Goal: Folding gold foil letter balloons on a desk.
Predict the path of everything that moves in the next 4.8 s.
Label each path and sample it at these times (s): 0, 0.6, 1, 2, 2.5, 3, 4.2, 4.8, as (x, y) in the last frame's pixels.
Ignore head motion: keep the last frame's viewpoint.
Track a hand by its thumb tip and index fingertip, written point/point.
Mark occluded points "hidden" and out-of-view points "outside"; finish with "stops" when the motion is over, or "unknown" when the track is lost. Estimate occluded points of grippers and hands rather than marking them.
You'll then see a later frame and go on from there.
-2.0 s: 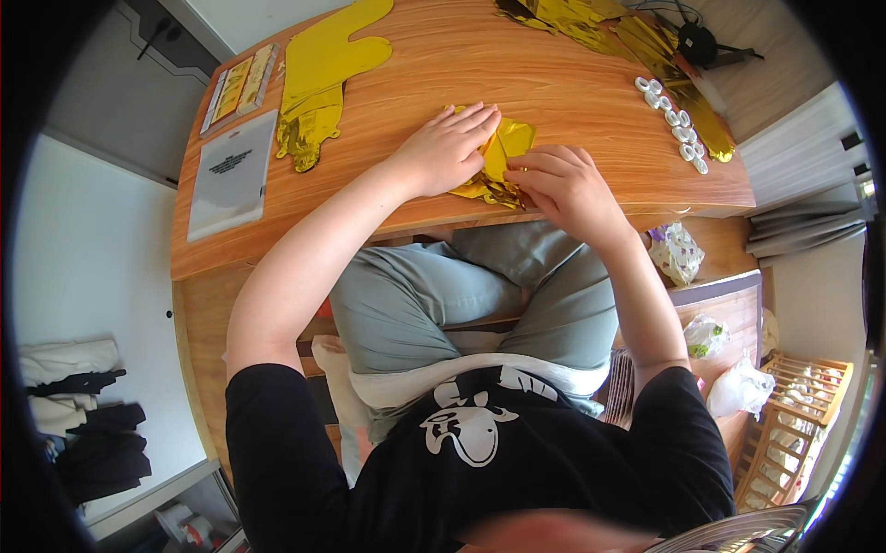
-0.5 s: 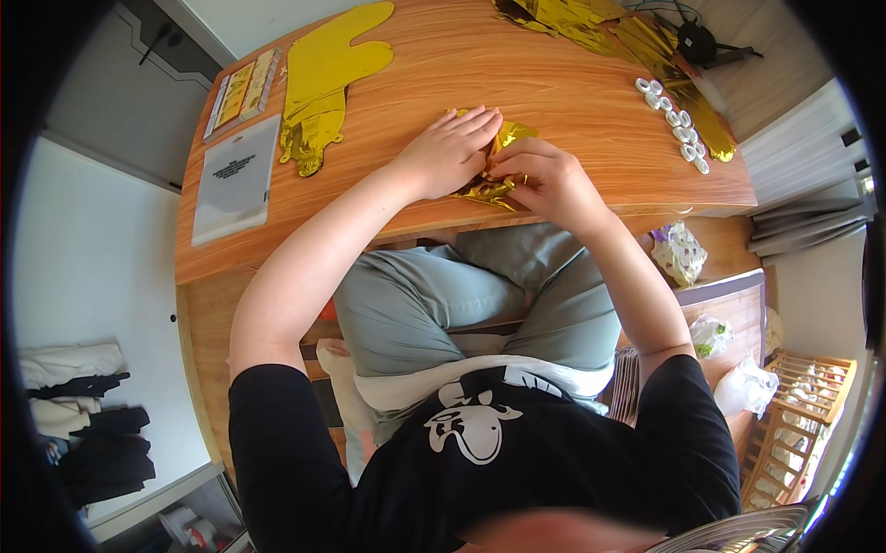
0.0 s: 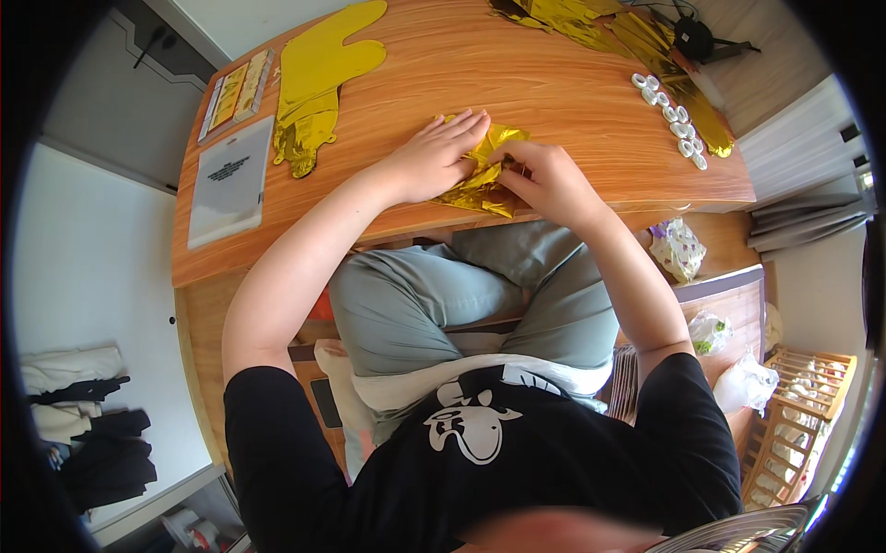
left hand: (469, 158)/(487, 116) (423, 193)/(433, 130) (421, 194)/(437, 130) (477, 235)/(484, 180) (477, 233)/(474, 176) (441, 164)/(455, 129) (482, 181)/(512, 136) (482, 160)/(508, 127)
right hand: (503, 175)/(494, 161) (491, 168)/(486, 158) (492, 162)/(488, 151) (485, 160)/(487, 146) (504, 177)/(498, 149) (484, 216)/(482, 192) (500, 187)/(488, 163) (513, 158)/(508, 138)

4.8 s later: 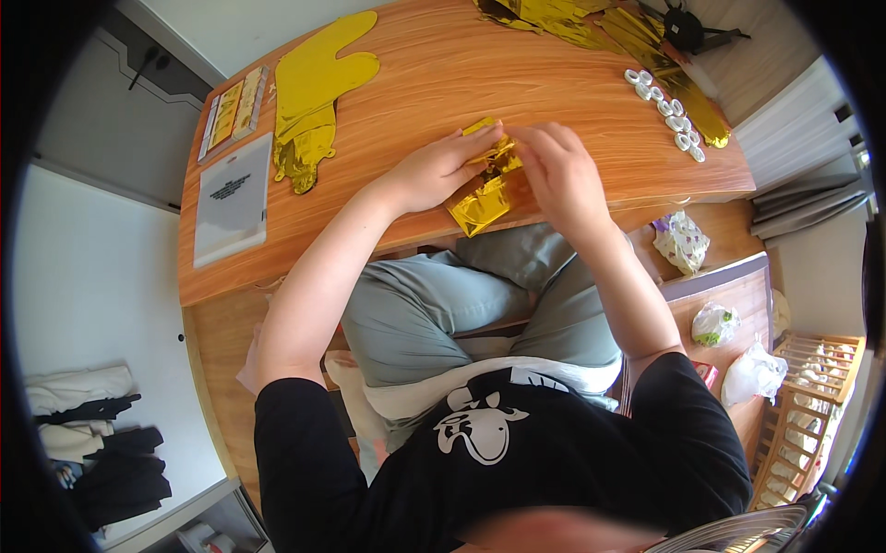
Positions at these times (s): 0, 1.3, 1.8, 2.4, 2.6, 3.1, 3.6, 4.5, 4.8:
left hand: (483, 166)/(506, 131) (485, 168)/(507, 132) (475, 177)/(511, 145) (488, 188)/(510, 147) (485, 196)/(512, 151) (480, 207)/(509, 165) (483, 207)/(508, 146) (406, 537)/(504, 546) (414, 538)/outside
right hand: (513, 163)/(506, 143) (548, 174)/(542, 150) (544, 178)/(546, 154) (538, 208)/(537, 179) (542, 208)/(537, 185) (540, 189)/(531, 181) (524, 186)/(506, 168) (533, 186)/(516, 173) (533, 186)/(519, 173)

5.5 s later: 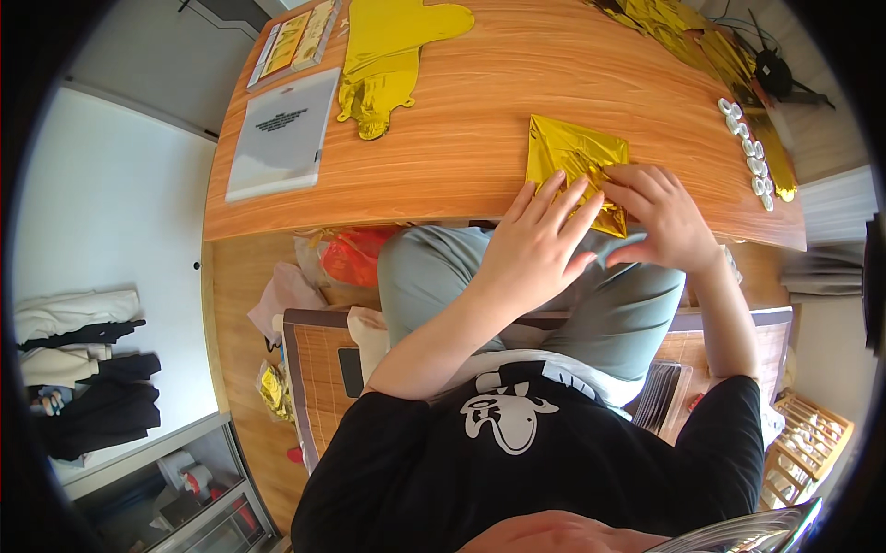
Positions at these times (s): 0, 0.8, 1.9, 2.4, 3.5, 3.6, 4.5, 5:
left hand: (589, 255)/(597, 196) (535, 180)/(525, 137) (561, 173)/(569, 154) (515, 140)/(500, 112) (560, 160)/(561, 128) (559, 167)/(561, 134) (516, 184)/(506, 139) (521, 174)/(511, 159)
right hand: (617, 234)/(608, 186) (606, 236)/(612, 191) (595, 193)/(594, 174) (597, 162)/(615, 170) (597, 152)/(611, 161) (596, 154)/(612, 162) (590, 179)/(584, 163) (587, 178)/(584, 162)

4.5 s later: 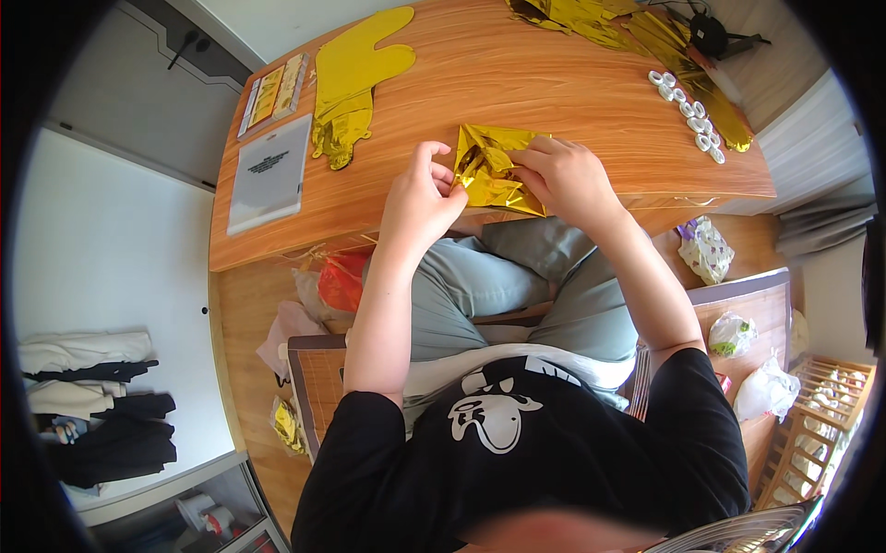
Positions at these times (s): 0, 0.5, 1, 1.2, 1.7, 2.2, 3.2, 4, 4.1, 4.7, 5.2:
folded gold foil balloon: (500, 170) (500, 171) (498, 170) (496, 170) (490, 171) (490, 172) (484, 173) (485, 171) (485, 170) (486, 169) (473, 166)
left hand: (460, 188)/(446, 152) (465, 180)/(455, 169) (471, 173)/(474, 162) (466, 179)/(467, 166) (453, 192)/(441, 158) (449, 225)/(448, 198) (448, 226)/(443, 196) (445, 229)/(439, 198) (444, 226)/(438, 197) (451, 220)/(441, 187) (462, 228)/(450, 202)
right hand: (522, 170)/(516, 158) (520, 170)/(516, 158) (519, 170)/(514, 153) (508, 186)/(500, 165) (470, 164)/(473, 153) (466, 173)/(446, 171) (465, 181)/(455, 181) (461, 181)/(451, 180) (463, 180)/(454, 180) (463, 181)/(456, 182) (467, 231)/(457, 193)

